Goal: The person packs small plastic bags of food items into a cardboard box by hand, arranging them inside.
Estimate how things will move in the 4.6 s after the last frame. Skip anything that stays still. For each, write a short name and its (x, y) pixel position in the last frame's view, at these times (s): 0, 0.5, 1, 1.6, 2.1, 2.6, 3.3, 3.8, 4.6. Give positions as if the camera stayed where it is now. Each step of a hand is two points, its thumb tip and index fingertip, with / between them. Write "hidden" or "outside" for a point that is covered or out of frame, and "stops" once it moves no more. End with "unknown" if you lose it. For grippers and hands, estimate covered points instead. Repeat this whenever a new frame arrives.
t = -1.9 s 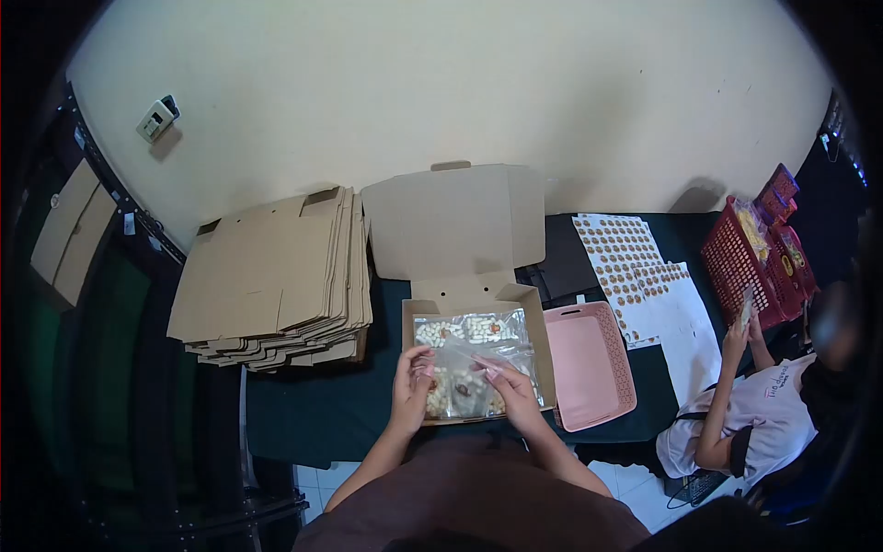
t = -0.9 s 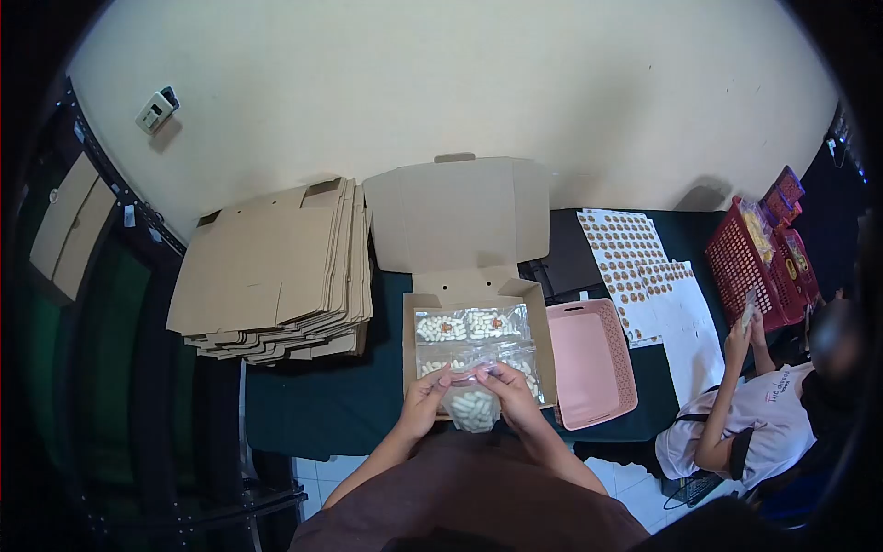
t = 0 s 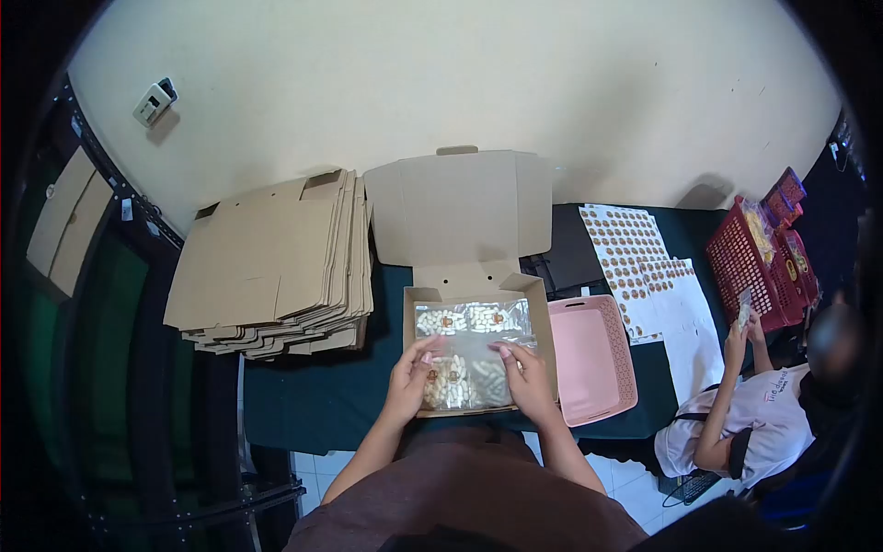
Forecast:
clear bag of white snacks: (480, 373) (455, 361) (456, 383) (465, 385) (462, 384) (473, 373) (461, 379) stops
left hand: (434, 356)/(436, 337) (463, 376)/(455, 352) (440, 369)/(455, 366) (442, 383)/(434, 372) (445, 383)/(425, 370) (444, 381)/(428, 370) (451, 405)/(437, 382) (459, 407)/(453, 365) (466, 403)/(457, 367)
right hand: (506, 352)/(499, 347) (483, 360)/(487, 337) (468, 365)/(457, 365) (478, 367)/(480, 363) (463, 382)/(491, 349) (474, 376)/(483, 365) (465, 395)/(482, 361) (471, 381)/(472, 378) (479, 386)/(484, 376)

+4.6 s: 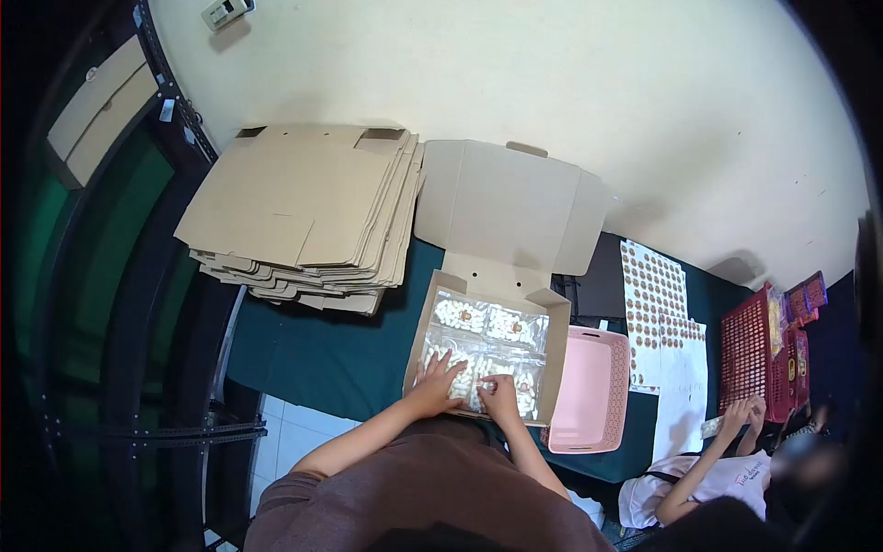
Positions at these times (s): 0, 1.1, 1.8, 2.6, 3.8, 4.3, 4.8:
clear bag of white snacks: (462, 378) (468, 378) (474, 379) (460, 377) (480, 376) (466, 378) (467, 376)
left hand: (464, 402)/(466, 364) (461, 395)/(465, 366) (461, 396)/(467, 367) (456, 398)/(461, 358) (441, 381)/(455, 358) (450, 395)/(457, 381) (564, 418)/(575, 411)
right hand: (479, 388)/(487, 379) (483, 385)/(492, 375) (491, 400)/(501, 379) (474, 382)/(489, 364) (500, 376)/(499, 366) (466, 376)/(467, 374) (589, 404)/(589, 396)

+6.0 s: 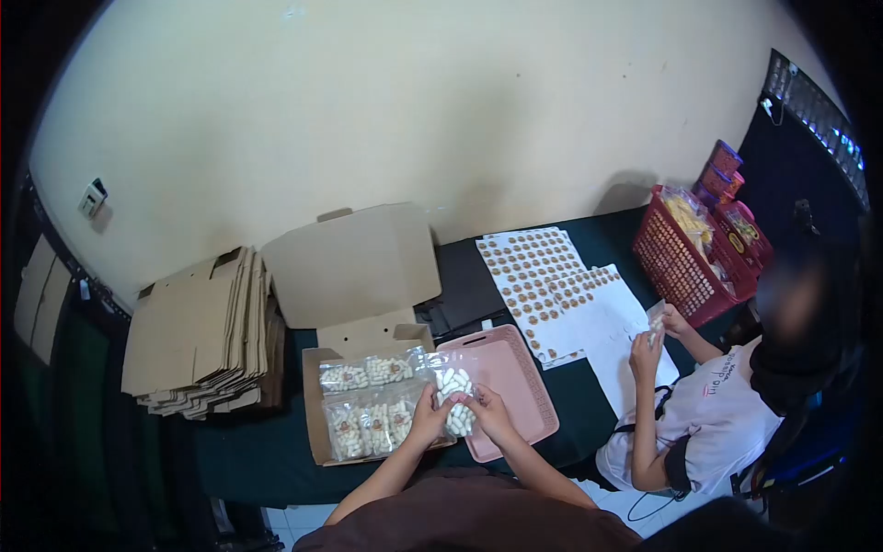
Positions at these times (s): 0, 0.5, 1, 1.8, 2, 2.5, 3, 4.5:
clear bag of white snacks: (454, 395) (381, 411) (338, 412) (346, 414) (339, 408) (340, 414) (340, 415) (334, 411)
left hand: (456, 396)/(449, 386) (373, 408)/(367, 396) (340, 425)/(320, 394) (345, 418)/(329, 389) (334, 412)/(331, 394) (327, 413)/(326, 393) (346, 431)/(324, 391) (325, 409)/(317, 389)
right hand: (463, 397)/(460, 390) (388, 407)/(387, 396) (347, 407)/(345, 405) (350, 400)/(353, 391) (341, 400)/(348, 385) (340, 415)/(346, 394) (336, 415)/(343, 393) (336, 407)/(340, 392)

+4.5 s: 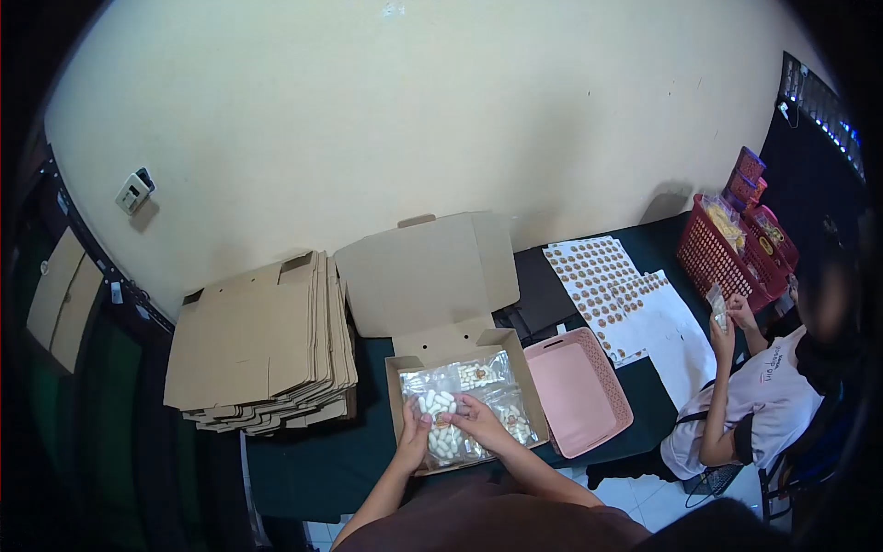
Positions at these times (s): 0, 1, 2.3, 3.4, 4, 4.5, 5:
clear bag of white snacks: (440, 418) (443, 424) (441, 421) (442, 425) (451, 427) (456, 435) (460, 430)
left hand: (430, 417)/(418, 398) (453, 434)/(434, 403) (441, 427)/(429, 408) (430, 425)/(428, 408) (456, 438)/(438, 415) (450, 430)/(445, 420) (428, 420)/(434, 407)
right hand: (448, 413)/(446, 398) (451, 421)/(446, 404) (451, 413)/(447, 402) (444, 424)/(440, 406) (446, 425)/(445, 410) (461, 417)/(456, 416) (470, 411)/(460, 417)

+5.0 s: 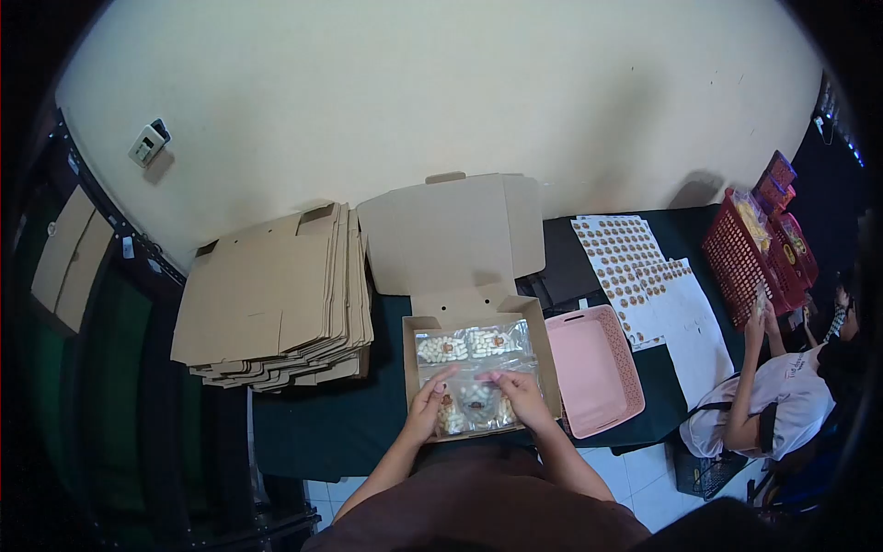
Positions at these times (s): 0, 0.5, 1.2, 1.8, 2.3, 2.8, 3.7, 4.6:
clear bag of white snacks: (476, 399) (472, 405) (461, 414) (464, 405) (449, 403) (442, 404) (469, 398) (468, 397)
left hand: (444, 386)/(451, 373) (464, 393)/(466, 380) (441, 387)/(452, 386) (442, 382)/(451, 379) (419, 376)/(436, 385) (421, 375)/(433, 394) (475, 402)/(460, 376) (443, 388)/(449, 385)
right hand: (489, 380)/(478, 385) (472, 389)/(474, 374) (470, 385)/(465, 381) (483, 386)/(473, 380) (468, 399)/(456, 393) (460, 419)/(453, 414) (475, 382)/(469, 369) (485, 378)/(476, 379)

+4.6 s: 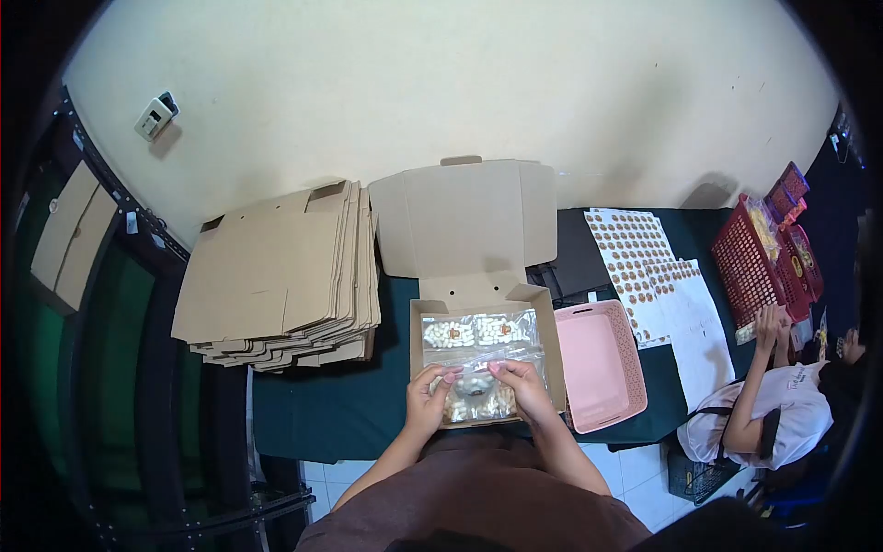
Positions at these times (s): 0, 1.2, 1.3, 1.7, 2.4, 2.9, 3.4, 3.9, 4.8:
clear bag of white snacks: (476, 386) (516, 370) (513, 383) (511, 381) (517, 385) (524, 386) (524, 386) hidden hidden
clear bag of white snacks: (746, 333) (746, 333) (746, 333) (746, 333) (746, 333) (668, 385) (678, 377) (713, 365) (405, 340)
left hand: (451, 375)/(456, 373) (444, 382)/(444, 364) (444, 388)/(440, 372) (463, 414)/(454, 381) (470, 400)/(463, 375) (572, 392)/(577, 387) (614, 385)/(613, 377) (555, 382)/(546, 367) (458, 388)/(454, 376)
right hand: (494, 368)/(484, 367) (523, 360)/(522, 363) (519, 369)/(519, 371) (489, 390)/(502, 371) (508, 385)/(524, 361) (600, 378)/(605, 367) (617, 387)/(621, 380) (575, 378)/(570, 368) (473, 396)/(473, 391)

